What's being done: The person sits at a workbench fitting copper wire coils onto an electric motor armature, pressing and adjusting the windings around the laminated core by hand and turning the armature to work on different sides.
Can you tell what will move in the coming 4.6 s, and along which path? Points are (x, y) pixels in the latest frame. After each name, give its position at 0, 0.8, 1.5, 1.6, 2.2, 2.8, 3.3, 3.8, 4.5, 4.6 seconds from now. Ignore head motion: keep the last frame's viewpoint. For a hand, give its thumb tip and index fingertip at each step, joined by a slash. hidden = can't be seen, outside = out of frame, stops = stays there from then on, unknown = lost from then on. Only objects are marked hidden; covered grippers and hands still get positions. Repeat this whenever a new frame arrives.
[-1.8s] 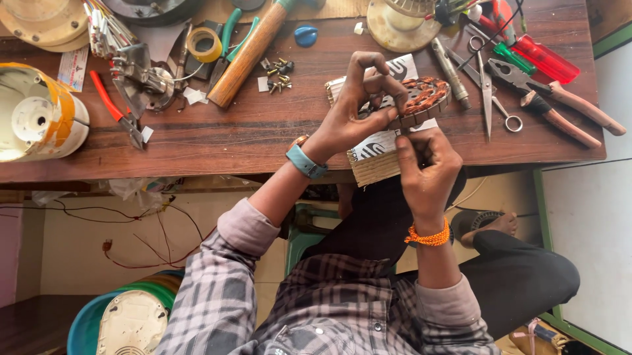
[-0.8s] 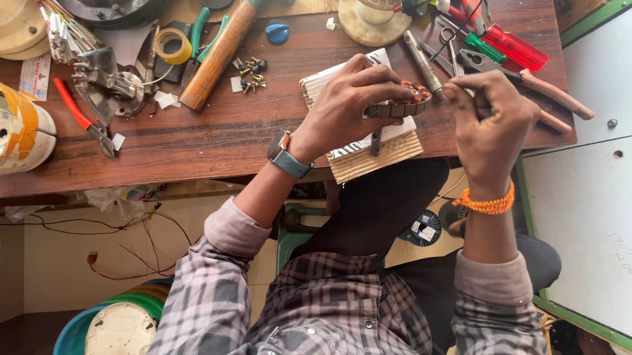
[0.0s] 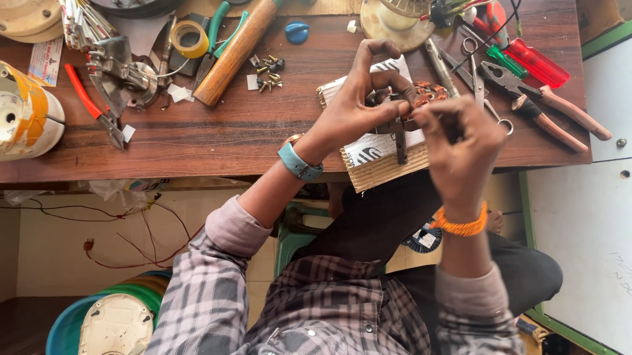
left hand: (404, 106)/(394, 52) (421, 135)/(417, 82) (419, 131)/(433, 102) (420, 135)/(433, 98) (403, 110)/(389, 63) (412, 108)/(415, 92) (410, 98)/(416, 95) (413, 114)/(417, 100) (416, 130)/(424, 95) (416, 132)/(420, 98)
right hand: (417, 109)/(428, 116) (414, 145)/(420, 153) (456, 87)/(464, 91) (448, 86)/(452, 88) (419, 116)/(432, 124) (424, 135)/(426, 141) (432, 127)/(432, 135) (418, 139)/(418, 152) (411, 145)/(416, 149) (423, 139)/(429, 141)

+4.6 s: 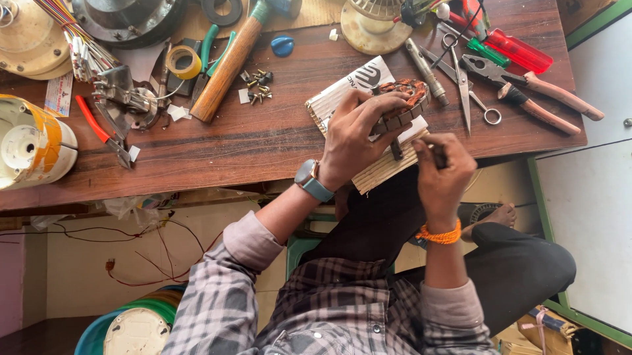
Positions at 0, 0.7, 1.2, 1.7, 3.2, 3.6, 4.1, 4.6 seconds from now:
motor armature with copper windings: (394, 104) (402, 106) (406, 105) (401, 109) (411, 106) stops
left hand: (405, 130)/(404, 97) (413, 132)/(412, 100) (412, 134)/(412, 101) (415, 116)/(375, 52) (411, 129)/(419, 97) (418, 132)/(421, 99) stops
right hand: (414, 137)/(421, 138) (429, 123)/(443, 125) (446, 106)/(461, 107) (425, 79)/(435, 77) (455, 123)/(465, 131) (438, 93)/(452, 97) (467, 107)/(473, 101) (459, 106)/(468, 109)

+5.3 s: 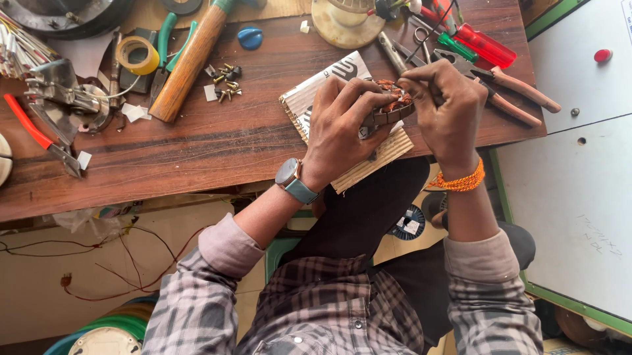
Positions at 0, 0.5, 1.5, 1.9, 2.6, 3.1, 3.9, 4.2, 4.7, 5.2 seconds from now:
left hand: (390, 125)/(391, 97) (380, 107)/(360, 59) (393, 125)/(396, 97) (374, 127)/(384, 99) (389, 119)/(371, 41) (389, 113)/(380, 37) (373, 111)/(351, 48) (372, 112)/(359, 58) (384, 128)/(396, 93) (389, 128)/(392, 100)
right hand: (401, 75)/(409, 75) (380, 88)/(399, 86) (421, 128)/(426, 130) (401, 89)/(410, 92) (390, 116)/(405, 123) (380, 137)/(383, 148) (373, 134)/(375, 139) (366, 137)/(369, 140) (423, 129)/(426, 131) (412, 88)/(420, 91)

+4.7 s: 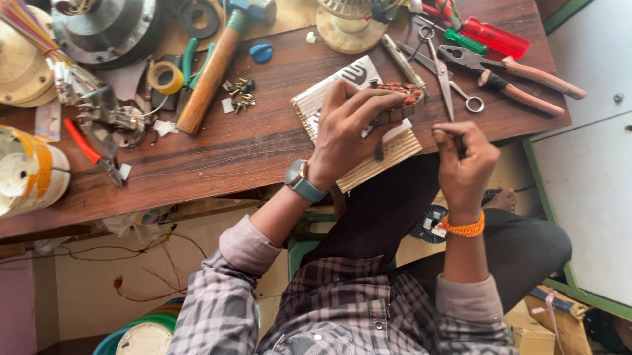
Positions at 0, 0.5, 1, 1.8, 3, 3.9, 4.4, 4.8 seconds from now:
left hand: (394, 127)/(402, 92) (398, 127)/(398, 99) (399, 128)/(398, 100) (387, 108)/(363, 34) (401, 129)/(399, 94) (375, 109)/(359, 69) (386, 125)/(366, 77) (401, 124)/(403, 96)
right hand: (435, 126)/(439, 128) (418, 86)/(427, 88) (436, 96)/(449, 102) (398, 109)/(413, 115) (420, 85)/(430, 83) (388, 132)/(396, 137) (388, 144)/(392, 146) (435, 121)/(438, 122)

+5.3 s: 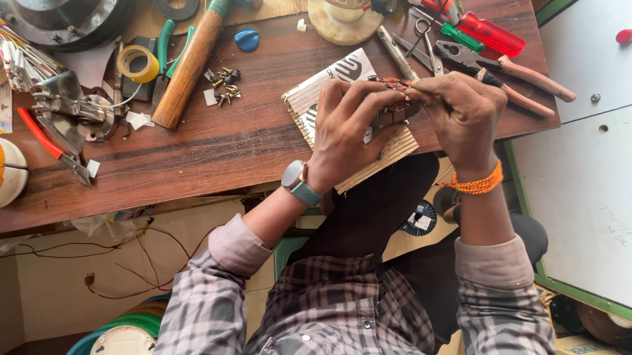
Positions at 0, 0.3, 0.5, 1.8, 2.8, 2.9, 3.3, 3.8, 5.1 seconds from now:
motor armature with copper windings: (387, 101) (379, 107) (380, 101) (385, 99) (348, 105) (346, 105) (338, 103) (341, 102) (346, 101)
left hand: (400, 128)/(395, 87) (384, 101)/(348, 21) (387, 104)/(356, 19) (392, 125)/(399, 91) (345, 131)/(343, 101) (343, 131)/(340, 100) (337, 130)/(331, 97) (327, 124)/(326, 97) (340, 128)/(323, 84)
right hand: (414, 87)/(416, 83) (384, 80)/(396, 77) (389, 99)/(405, 94) (384, 136)/(388, 138) (370, 149)/(372, 136) (364, 152)/(369, 137) (342, 153)/(346, 147) (353, 150)/(352, 146) (345, 152)/(348, 145)

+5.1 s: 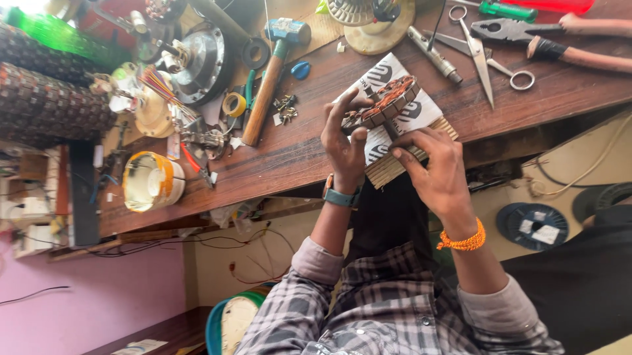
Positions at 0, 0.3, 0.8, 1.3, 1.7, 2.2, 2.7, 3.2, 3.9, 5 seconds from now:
motor armature with copper windings: (385, 104) (391, 106) (419, 118) (428, 125) (412, 116) (407, 108) (408, 103) (403, 106) (406, 99) (404, 99)
left hand: (373, 128)/(360, 92) (395, 131)/(369, 97) (435, 160)/(373, 106) (432, 168)/(416, 128) (428, 164)/(408, 121) (425, 143)/(410, 118) (420, 132)/(411, 112) (402, 117)/(358, 67) (400, 116)/(372, 65) (414, 125)/(406, 98)
right hand: (395, 151)/(398, 144) (420, 144)/(419, 145) (428, 170)/(445, 161) (435, 170)/(445, 156) (455, 166)/(454, 172) (482, 171)/(481, 177) (458, 104)/(447, 96) (410, 81)/(394, 65) (421, 142)/(425, 142) (477, 85)/(484, 89)

